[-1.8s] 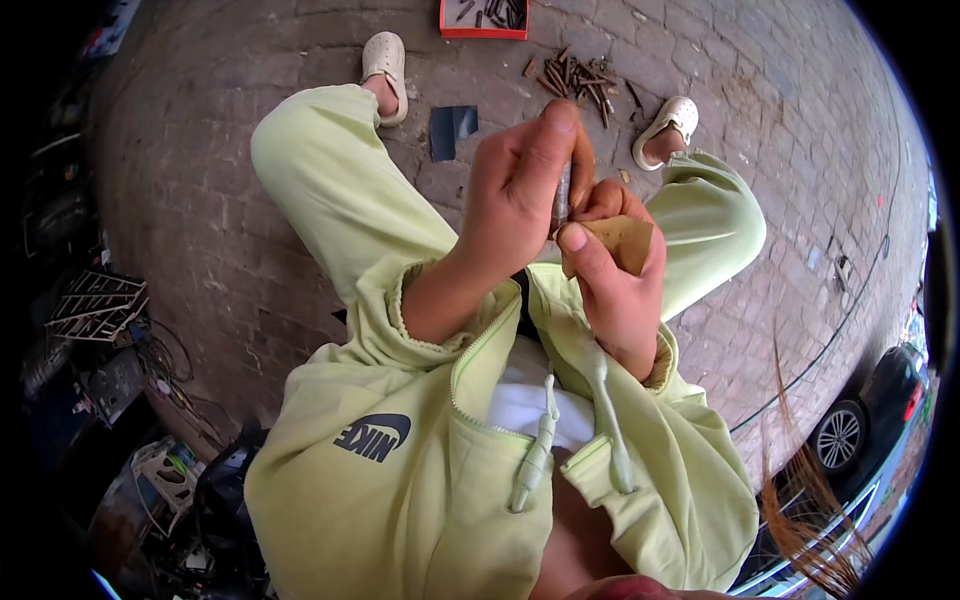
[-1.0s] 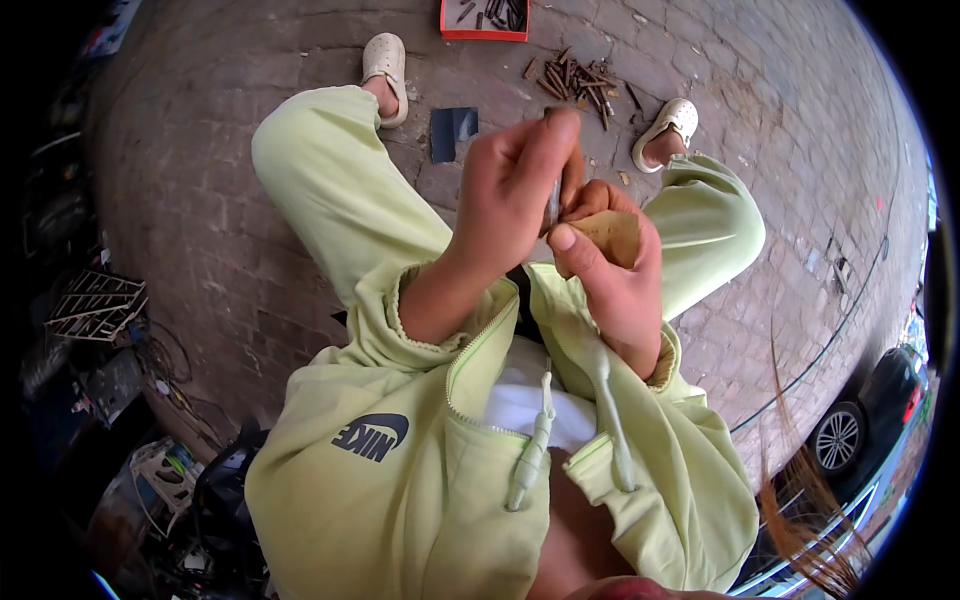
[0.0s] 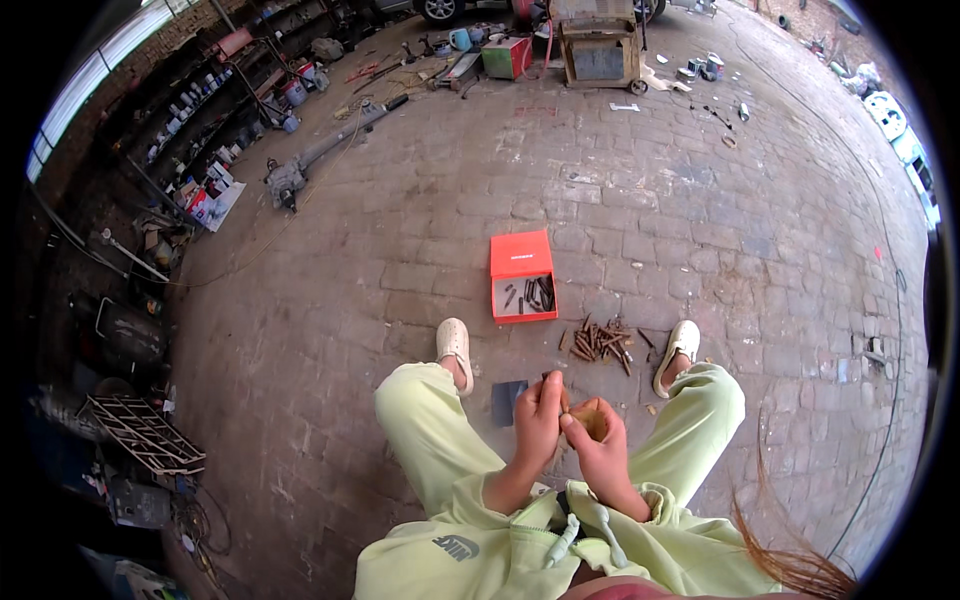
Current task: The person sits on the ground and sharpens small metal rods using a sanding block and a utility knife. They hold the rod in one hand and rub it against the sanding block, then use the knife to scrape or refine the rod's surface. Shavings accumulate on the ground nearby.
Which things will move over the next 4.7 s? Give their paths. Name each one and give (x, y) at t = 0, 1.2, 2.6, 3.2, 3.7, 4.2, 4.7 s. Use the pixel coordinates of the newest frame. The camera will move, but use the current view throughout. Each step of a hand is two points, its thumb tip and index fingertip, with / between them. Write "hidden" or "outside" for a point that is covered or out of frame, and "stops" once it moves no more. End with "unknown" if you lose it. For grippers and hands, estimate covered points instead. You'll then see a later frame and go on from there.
folded tan-backed sandpaper piece: (590, 418) (579, 435) (587, 449) (590, 451) (588, 442) stops
left hand: (551, 376)/(558, 406) (521, 383)/(538, 410) (522, 391)/(556, 404) (530, 389)/(562, 407) (525, 384)/(557, 401) stops
right hand: (564, 421)/(573, 423) (553, 436)/(562, 437) (557, 449)/(570, 446) (559, 451)/(573, 447) (557, 446)/(570, 444) (556, 439)/(569, 437) (555, 447)/(568, 445)

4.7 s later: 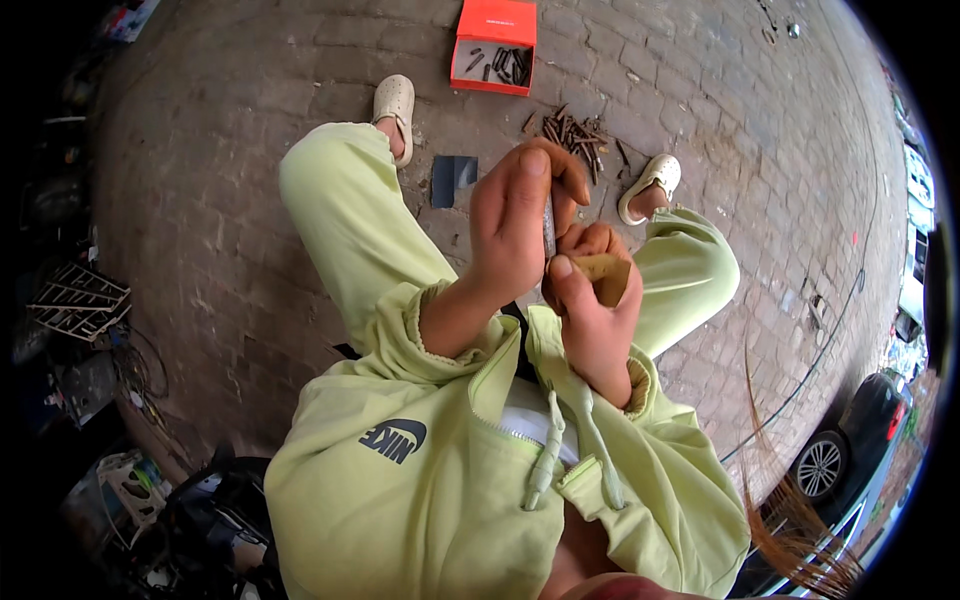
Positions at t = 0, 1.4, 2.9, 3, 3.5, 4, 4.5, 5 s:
small metal rod: (549, 219) (554, 242) (555, 262) (563, 261) (564, 262) (564, 261) (569, 262) (574, 256)
folded tan-backed sandpaper piece: (598, 273) (625, 286) (605, 302) (612, 295) (613, 294) (609, 296) (610, 295) (617, 289)
left hand: (528, 155)/(569, 192) (566, 212)/(586, 176) (533, 190)/(580, 225) (545, 192)/(586, 225) (539, 185)/(584, 225) (542, 185)/(587, 221) (556, 182)/(592, 222) (552, 176)/(589, 221)
right hand: (555, 265)/(572, 266) (610, 288)/(607, 265) (559, 295)/(574, 282) (562, 291)/(577, 279) (568, 290)/(581, 276) (566, 293)/(576, 281) (567, 292)/(580, 282) (573, 282)/(586, 273)

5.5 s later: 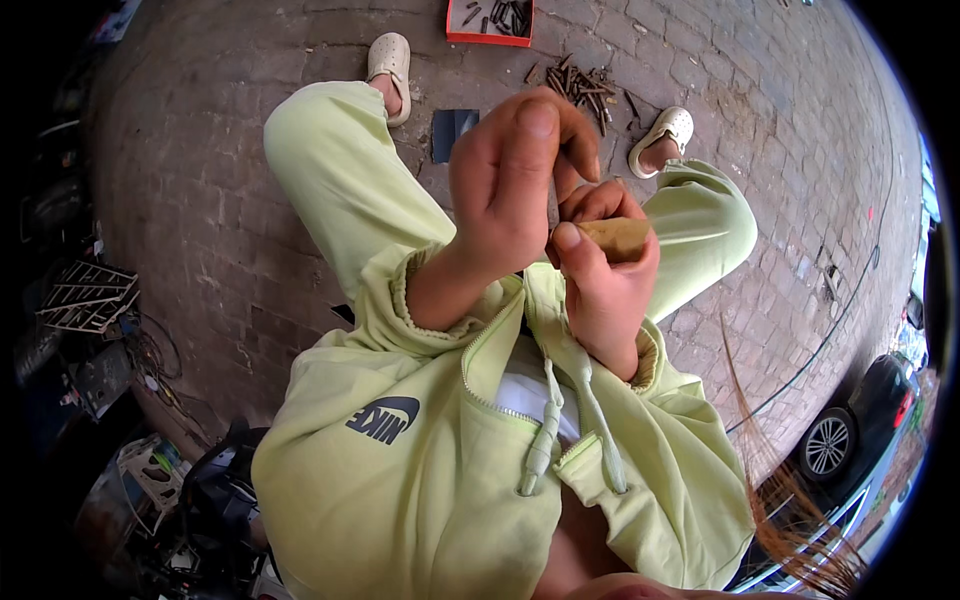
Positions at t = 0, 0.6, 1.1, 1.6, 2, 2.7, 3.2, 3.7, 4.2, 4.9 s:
small metal rod: (552, 198) (561, 196) (556, 197) (537, 178) (518, 199) (514, 236) (502, 220) (492, 208) (487, 213) (502, 228)
folded tan-backed sandpaper piece: (610, 237) (621, 236) (614, 240) (614, 239) (602, 268) (591, 276) (581, 273) (575, 264) (581, 270) (581, 270)
left hand: (530, 108)/(577, 158) (539, 107)/(587, 157) (529, 109)/(582, 163) (483, 75)/(575, 139) (447, 107)/(557, 166) (462, 150)/(527, 191) (444, 128)/(500, 202) (426, 130)/(493, 202) (423, 131)/(487, 207) (443, 142)/(501, 228)
right hand: (557, 233)/(576, 224) (562, 231)/(581, 224) (564, 230)/(584, 223) (568, 239)/(580, 227) (549, 252)/(575, 239) (538, 269)/(555, 258) (525, 268)/(548, 259) (527, 256)/(542, 247) stops

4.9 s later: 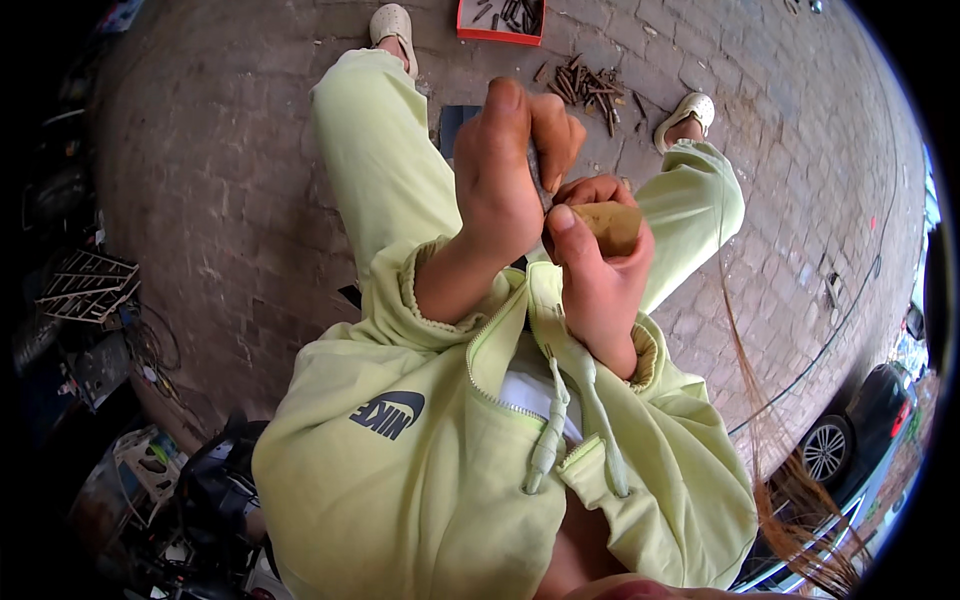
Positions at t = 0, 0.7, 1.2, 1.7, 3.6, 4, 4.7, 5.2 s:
folded tan-backed sandpaper piece: (606, 225) (606, 227) (602, 242) (608, 236) (608, 245) (610, 238) (611, 229) (608, 230)
left hand: (485, 79)/(530, 176) (501, 78)/(536, 176) (493, 90)/(529, 184) (505, 90)/(537, 182) (493, 96)/(529, 174) (491, 110)/(527, 184) (495, 104)/(529, 176) (502, 103)/(532, 177)

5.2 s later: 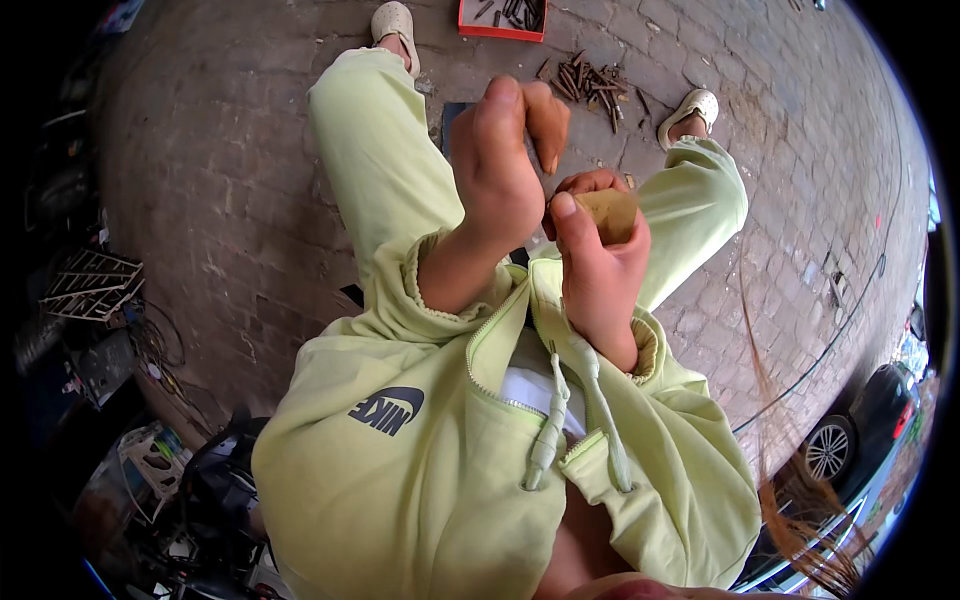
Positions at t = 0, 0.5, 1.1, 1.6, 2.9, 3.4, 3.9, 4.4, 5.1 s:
small metal rod: (534, 159) (537, 166) (541, 162) (539, 165) (539, 172) (606, 206) (584, 167) (564, 185) (568, 206)
folded tan-backed sandpaper piece: (605, 213) (605, 219) (609, 210) (607, 212) (645, 238) (692, 210) (699, 220) (623, 233) (613, 226)
left hand: (496, 84)/(527, 157) (503, 85)/(529, 158) (505, 82)/(530, 156) (500, 87)/(532, 161) (522, 62)/(533, 160) (660, 214)/(612, 231) (649, 152)/(624, 187) (501, 41)/(566, 171) (551, 79)/(564, 169)
right hand: (561, 204)/(571, 201) (561, 207)/(572, 202) (565, 199)/(574, 192) (562, 203)/(572, 197) (690, 225)/(658, 215) (694, 219)/(676, 203) (731, 219)/(698, 220) (585, 248)/(581, 227) (568, 236)/(582, 224)

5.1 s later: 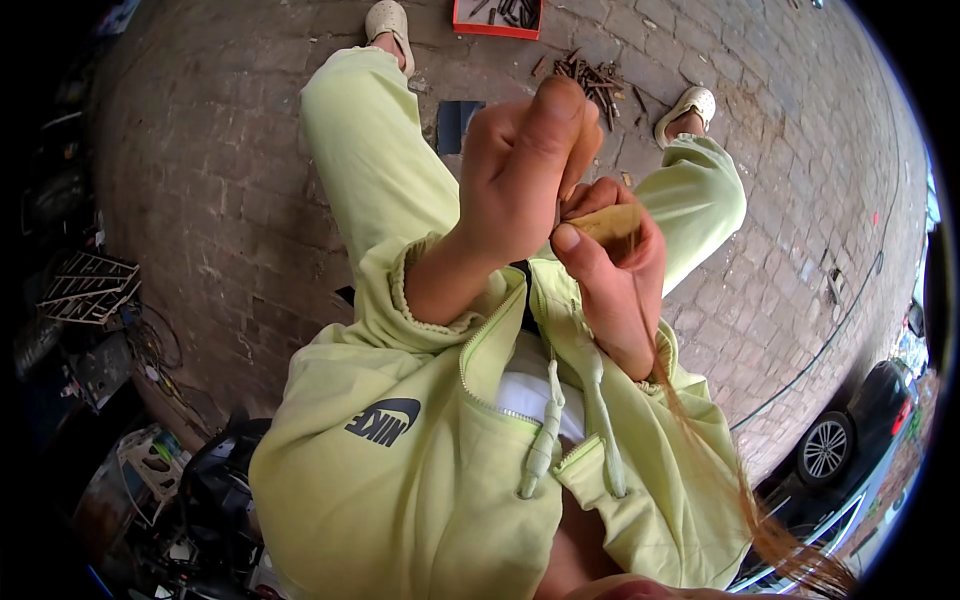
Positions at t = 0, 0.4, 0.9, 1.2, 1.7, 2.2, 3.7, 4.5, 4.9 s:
small metal rod: (558, 207) (556, 206) (553, 204) (542, 211) (554, 198) (548, 191) (554, 187) (557, 190) (557, 196)
left hand: (541, 85)/(555, 171) (562, 96)/(561, 167) (533, 67)/(543, 164) (512, 58)/(537, 148) (531, 71)/(540, 154) (525, 69)/(533, 153) (505, 47)/(534, 142) (516, 56)/(537, 152) (522, 65)/(535, 155)
right hand: (561, 235)/(574, 223) (566, 230)/(582, 221) (555, 233)/(570, 226) (573, 229)/(574, 213) (561, 215)/(567, 203) (558, 215)/(566, 205) (569, 212)/(577, 198) stops

